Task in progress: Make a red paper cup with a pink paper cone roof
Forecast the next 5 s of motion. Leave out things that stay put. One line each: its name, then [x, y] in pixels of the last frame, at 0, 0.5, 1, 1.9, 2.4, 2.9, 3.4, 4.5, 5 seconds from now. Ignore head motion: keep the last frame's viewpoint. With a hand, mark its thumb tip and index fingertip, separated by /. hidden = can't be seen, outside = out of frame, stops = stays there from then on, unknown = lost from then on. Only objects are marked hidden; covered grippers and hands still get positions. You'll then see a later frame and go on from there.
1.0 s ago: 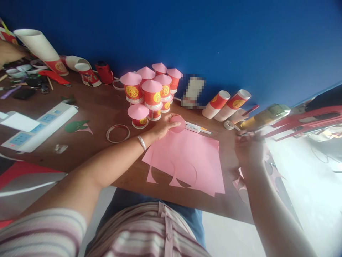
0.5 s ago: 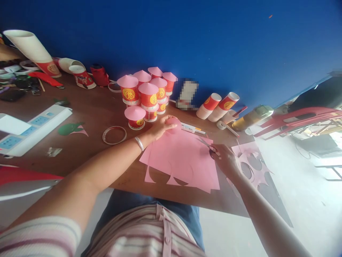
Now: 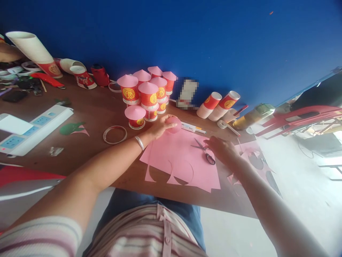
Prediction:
pink paper cone: [173, 124] [174, 124] [175, 126] [180, 128] [182, 130] [181, 130] [180, 126] [179, 126] [160, 131]
right hand: [211, 146]/[206, 146] [222, 134]/[221, 137] [178, 129]/[180, 134] [183, 128]/[181, 132] [183, 130]/[179, 130] [185, 128]/[178, 128] [185, 128]/[183, 131] [187, 125]/[184, 132] [182, 128]/[181, 126]

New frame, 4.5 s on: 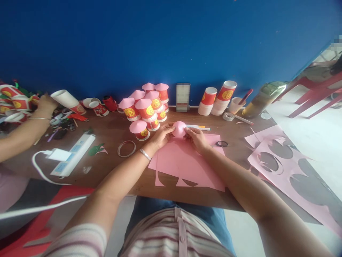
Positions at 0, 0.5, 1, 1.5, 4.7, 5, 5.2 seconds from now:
pink paper cone: [179, 129] [162, 138] [144, 149] [139, 149] stops
red paper cup with gold emblem: [209, 96] [209, 96] [209, 96] [209, 96] [210, 88] [198, 109] [183, 141]
left hand: [176, 127]/[178, 125] [159, 137]/[159, 133] [142, 148]/[141, 143] [136, 148]/[132, 144] [205, 108]/[203, 103] [187, 117]/[190, 114] [175, 125]/[177, 124]
right hand: [185, 127]/[185, 134] [181, 131]/[182, 129] [179, 136]/[179, 135] [177, 137]/[177, 137] [211, 79]/[207, 72] [203, 111]/[199, 95] [185, 141]/[180, 133]

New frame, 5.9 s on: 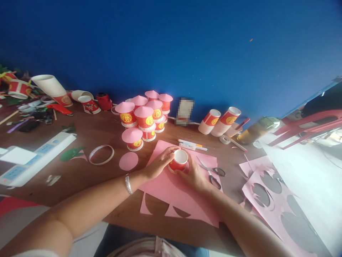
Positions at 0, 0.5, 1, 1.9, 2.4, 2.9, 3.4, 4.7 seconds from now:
white and orange craft knife: [196, 146] [196, 146] [196, 146] [196, 146] [196, 146] [196, 146] [196, 146] [201, 141]
left hand: [176, 154]/[182, 150] [182, 169]/[182, 154] [182, 169]/[183, 157] [182, 169]/[181, 157] [182, 169]/[180, 156] [182, 170]/[180, 156] [181, 172]/[180, 153] [170, 150]/[169, 146]
right hand: [176, 168]/[176, 151] [177, 167]/[177, 152] [177, 167]/[178, 153] [176, 166]/[176, 157] [176, 167]/[177, 155] [187, 165]/[182, 159] [201, 148]/[197, 148] [197, 147]/[194, 146]

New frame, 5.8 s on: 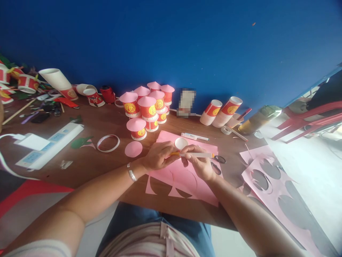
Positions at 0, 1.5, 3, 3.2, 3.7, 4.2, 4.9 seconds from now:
red paper cup with gold emblem: [181, 146] [181, 146] [181, 146] [181, 146] [178, 147] [174, 141] [173, 142]
white and orange craft knife: [199, 155] [205, 148] [194, 157] [208, 143] [196, 144] [197, 142] [199, 142]
clear and orange knife cap: [177, 153] [182, 148] [180, 151] [190, 136] stops
right hand: [185, 154]/[182, 155] [198, 143]/[188, 147] [186, 153]/[181, 151] [199, 141]/[195, 139] [194, 144]/[188, 142] [196, 142]/[191, 140] [194, 141]/[191, 140]

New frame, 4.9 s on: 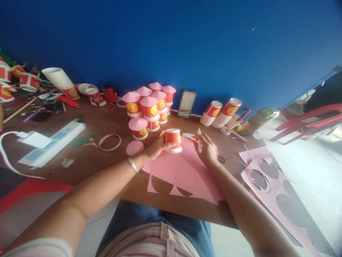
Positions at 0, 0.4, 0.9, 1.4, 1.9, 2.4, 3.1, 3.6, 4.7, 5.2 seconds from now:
white and orange craft knife: [199, 141] [184, 157] [194, 167] [193, 170] [193, 171] [191, 170] [193, 172] [191, 171] [191, 171] [192, 174]
right hand: [195, 141]/[192, 140] [178, 156]/[174, 152] [185, 160]/[179, 158] [183, 162]/[181, 162] [184, 161]/[181, 163] [183, 161]/[180, 164] stops

